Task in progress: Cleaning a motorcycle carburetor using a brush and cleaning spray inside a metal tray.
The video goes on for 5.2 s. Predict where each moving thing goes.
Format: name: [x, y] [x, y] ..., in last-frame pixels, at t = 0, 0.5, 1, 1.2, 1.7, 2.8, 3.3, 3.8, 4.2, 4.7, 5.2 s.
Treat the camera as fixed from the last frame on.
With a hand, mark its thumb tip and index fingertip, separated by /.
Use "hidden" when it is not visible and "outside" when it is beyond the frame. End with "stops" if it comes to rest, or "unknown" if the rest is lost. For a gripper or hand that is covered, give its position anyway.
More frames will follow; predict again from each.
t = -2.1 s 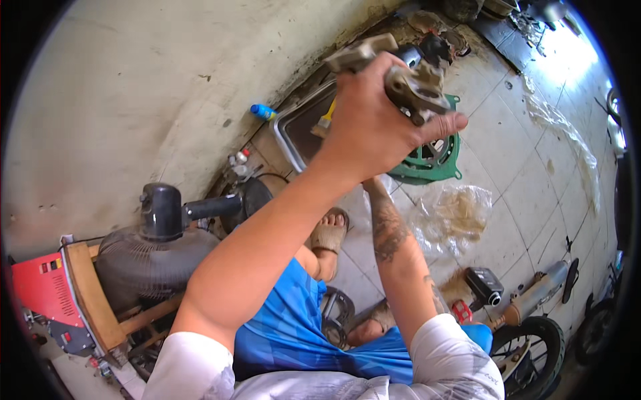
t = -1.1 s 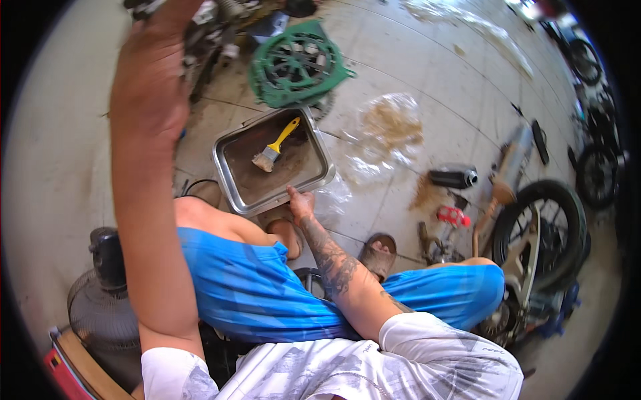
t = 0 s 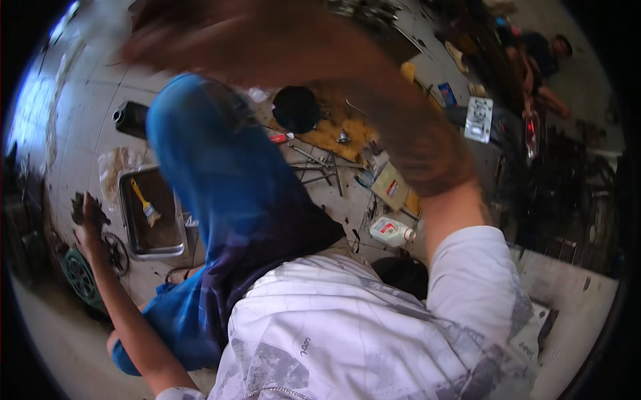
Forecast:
yellow-handled brush: [144, 202] [144, 202] [144, 202] [144, 202] [144, 202] [140, 203] [148, 189] [142, 216] [145, 203] [144, 206] [155, 209]
metal carburetor body: [94, 212] [117, 239] [151, 225] [156, 226] [162, 226] [154, 230] [154, 228] [159, 228] stops
flanged metal intake pipe: [78, 208] [101, 240] [139, 237] [142, 235] [149, 233] [134, 235] stops
white plastic bottle with red label: [392, 232] [392, 232] [369, 209] [300, 194] [88, 152] [107, 133] stops
left hand: [82, 203]/[89, 196] [131, 234]/[112, 228] [167, 217]/[153, 222] [169, 222]/[150, 224] [172, 225]/[153, 225] [143, 238]/[153, 221] [145, 236]/[154, 228] [146, 237]/[166, 230] [147, 230]/[167, 232] [148, 233]/[161, 228] [148, 237]/[155, 228]
right hand: [128, 82]/[141, 67] [388, 209]/[398, 211] [379, 212]/[385, 190] [306, 137]/[306, 121] [98, 142]/[88, 139] [137, 187]/[133, 188] [142, 199]/[142, 196] [142, 227]/[147, 222] [138, 204]/[139, 199] [143, 221]/[145, 219] [148, 214]/[144, 211]

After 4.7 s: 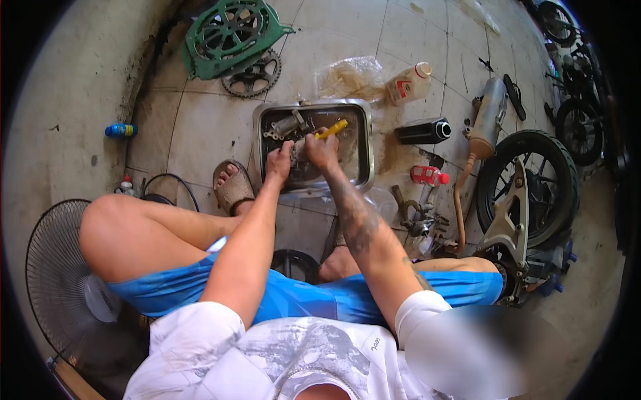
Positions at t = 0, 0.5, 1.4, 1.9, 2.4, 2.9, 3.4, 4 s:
yellow-handled brush: [322, 135] [320, 151] [324, 137] [329, 131] [325, 140] [323, 137] [328, 138] [321, 139]
left hand: [288, 137]/[291, 148] [282, 136]/[290, 139] [283, 136]/[289, 142] [283, 139]/[290, 144] [286, 142]/[291, 147] [281, 139]/[291, 145] [284, 136]/[283, 143] [274, 138]/[285, 141]
right hand: [305, 134]/[306, 135] [313, 142]/[316, 134] [304, 142]/[305, 140] [321, 125]/[326, 124] [302, 140]/[304, 142] [308, 139]/[308, 138] [321, 136]/[324, 132] [311, 144]/[311, 137]

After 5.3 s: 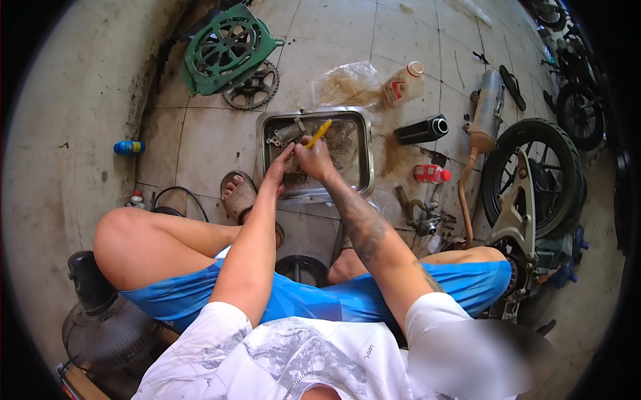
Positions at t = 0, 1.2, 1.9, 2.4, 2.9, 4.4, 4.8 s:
yellow-handled brush: [314, 139] [315, 160] [327, 162] [330, 154] [311, 189] [338, 144] [314, 152]
left hand: [288, 143]/[304, 151] [298, 152]/[299, 161] [279, 147]/[288, 151] [278, 146]/[289, 147] [291, 149]/[295, 157] [282, 150]/[289, 158] [283, 147]/[293, 154]
right hand: [303, 142]/[303, 146] [302, 174]/[305, 166] [323, 156]/[327, 151] [317, 162]/[318, 157] [307, 177]/[304, 171] [321, 144]/[325, 138] [299, 158]/[299, 151]

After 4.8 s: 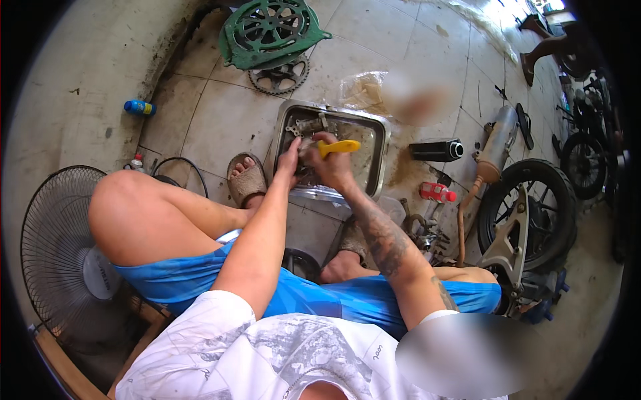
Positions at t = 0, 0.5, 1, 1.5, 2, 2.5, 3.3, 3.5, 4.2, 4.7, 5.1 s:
yellow-handled brush: [330, 148] [334, 153] [333, 137] [334, 158] [340, 131] [350, 149] [333, 135] [336, 133] [355, 141] [369, 145] [332, 144]
metal carburetor body: [306, 154] [305, 152] [314, 155] [313, 152] [322, 152] [320, 177] stops
flanged metal intake pipe: [307, 126] [307, 126] [307, 126] [307, 126] [307, 126] [315, 124] [308, 145] [306, 142] [310, 146] [309, 139] [306, 136]
left hand: [297, 137]/[305, 146] [315, 148]/[307, 138] [317, 160]/[310, 138] [316, 161]/[308, 141] [321, 162]/[314, 141] [312, 134]/[307, 118] [309, 121]/[311, 129] [307, 121]/[311, 131] [313, 125]/[318, 137] [300, 145]/[307, 132] [299, 145]/[302, 127]
right hand: [313, 152]/[315, 145] [338, 147]/[342, 140] [328, 131]/[330, 134] [335, 139]/[342, 139] [327, 127]/[328, 136] [337, 143]/[342, 140] [325, 134]/[327, 134] [316, 133]/[318, 134] [347, 134]/[352, 135] [350, 134]/[355, 134] [321, 134]/[323, 129]

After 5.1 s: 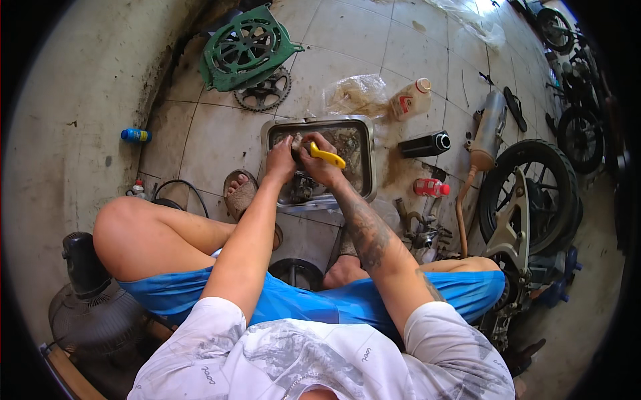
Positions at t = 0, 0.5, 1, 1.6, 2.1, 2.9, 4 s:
yellow-handled brush: [320, 153] [340, 150] [321, 143] [330, 160] [331, 158] [328, 155] [320, 135]
left hand: [290, 157]/[291, 140] [301, 156]/[296, 133] [292, 148]/[293, 135] [296, 155]/[297, 141] [295, 163]/[293, 144] [304, 161]/[305, 138] [303, 161]/[297, 142]
right hand: [308, 144]/[310, 139] [319, 150]/[322, 145] [310, 145]/[314, 140] [316, 159]/[322, 155] [334, 152]/[341, 146] [324, 151]/[330, 154] [303, 140]/[310, 139]

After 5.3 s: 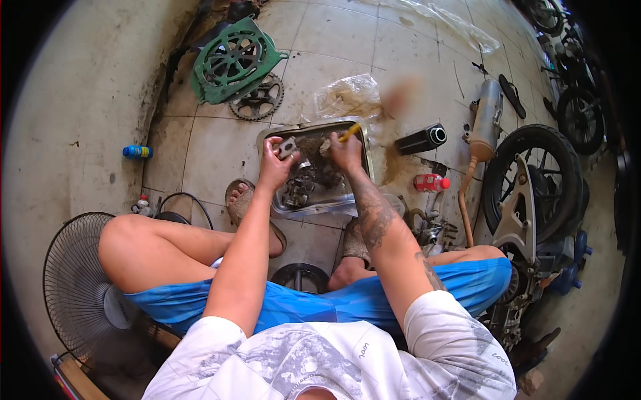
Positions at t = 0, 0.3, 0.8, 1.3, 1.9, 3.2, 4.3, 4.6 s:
yellow-handled brush: [343, 138] [349, 159] [331, 161] [307, 166] [314, 180] [321, 166] [309, 143] [317, 137]
flanged metal intake pipe: [285, 149] [282, 154] [292, 157] [288, 156] [297, 157] [289, 163] [287, 156] [291, 162]
left hand: [295, 152]/[284, 143] [275, 143]/[273, 146] [287, 143]/[287, 144] [285, 139]/[292, 147] [299, 136]/[304, 148] [280, 143]/[289, 147] [298, 166]/[289, 150] [297, 169]/[293, 154]
right hand: [330, 135]/[334, 139] [339, 150]/[335, 160] [325, 165]/[329, 161] [306, 169]/[306, 161] [314, 174]/[307, 163] [314, 163]/[316, 151] [300, 138]/[302, 146] [310, 132]/[314, 138]

